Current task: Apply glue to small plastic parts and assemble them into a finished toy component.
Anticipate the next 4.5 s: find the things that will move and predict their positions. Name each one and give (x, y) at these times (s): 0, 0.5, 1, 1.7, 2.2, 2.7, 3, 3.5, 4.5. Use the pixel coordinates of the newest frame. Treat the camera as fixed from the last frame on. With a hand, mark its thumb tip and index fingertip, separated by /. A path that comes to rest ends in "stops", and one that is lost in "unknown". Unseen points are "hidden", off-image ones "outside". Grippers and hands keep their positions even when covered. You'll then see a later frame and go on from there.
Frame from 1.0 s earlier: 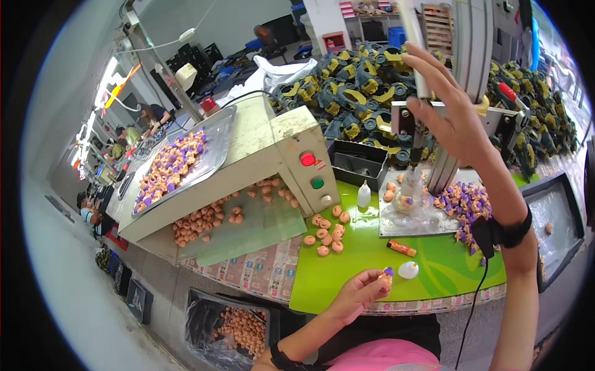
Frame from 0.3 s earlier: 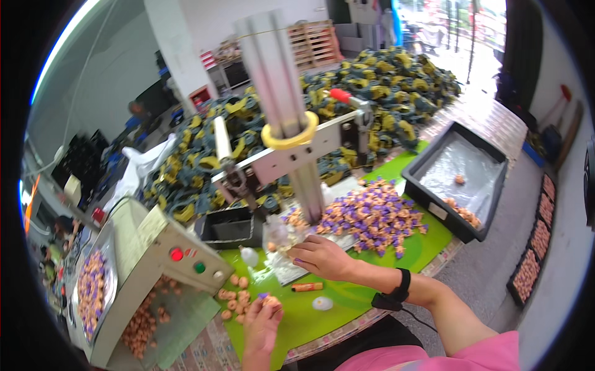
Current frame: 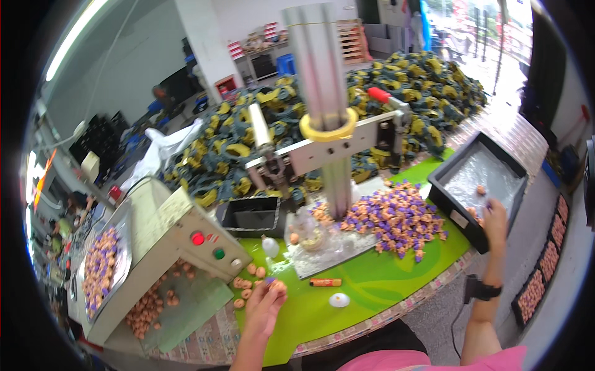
white press lever: (258, 125) (258, 125) (259, 127) (312, 242) stops
purple and peach toy figure: (276, 287) (298, 242) (307, 236) hidden hidden hidden hidden hidden hidden
white glue bottle with yellow tip: (339, 300) (339, 300) (339, 300) (339, 300) (339, 300) (339, 300) (349, 299) (365, 297) (364, 313)
handful of peach toy heads: (244, 299) (244, 299) (244, 299) (244, 299) (259, 306) (266, 301) (278, 308) (301, 320) (323, 320)
left hand: (275, 289)/(275, 281) (307, 241)/(303, 237) (312, 240)/(304, 233) (271, 300)/(248, 286) (270, 304)/(259, 294) (276, 304)/(273, 293) (274, 300)/(271, 292) (293, 314)/(301, 302) (338, 321)/(337, 310)
right hand: (485, 210)/(489, 203) (420, 233)/(420, 222) (258, 163)/(269, 117) (359, 299)/(361, 267) (364, 304)/(360, 291) (351, 310)/(349, 292) (338, 310)/(338, 292) (356, 311)/(356, 291) (363, 323)/(372, 306)

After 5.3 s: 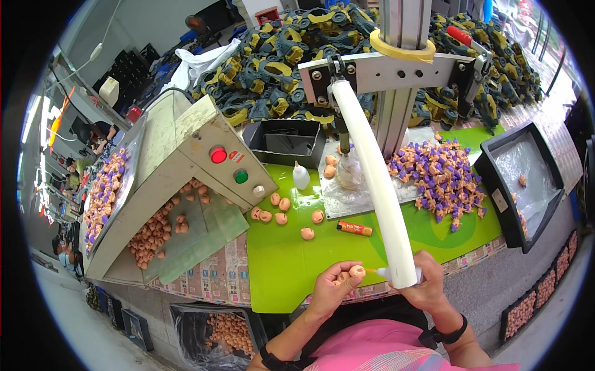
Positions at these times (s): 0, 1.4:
white glue bottle with yellow tip: (396, 274) (410, 277)

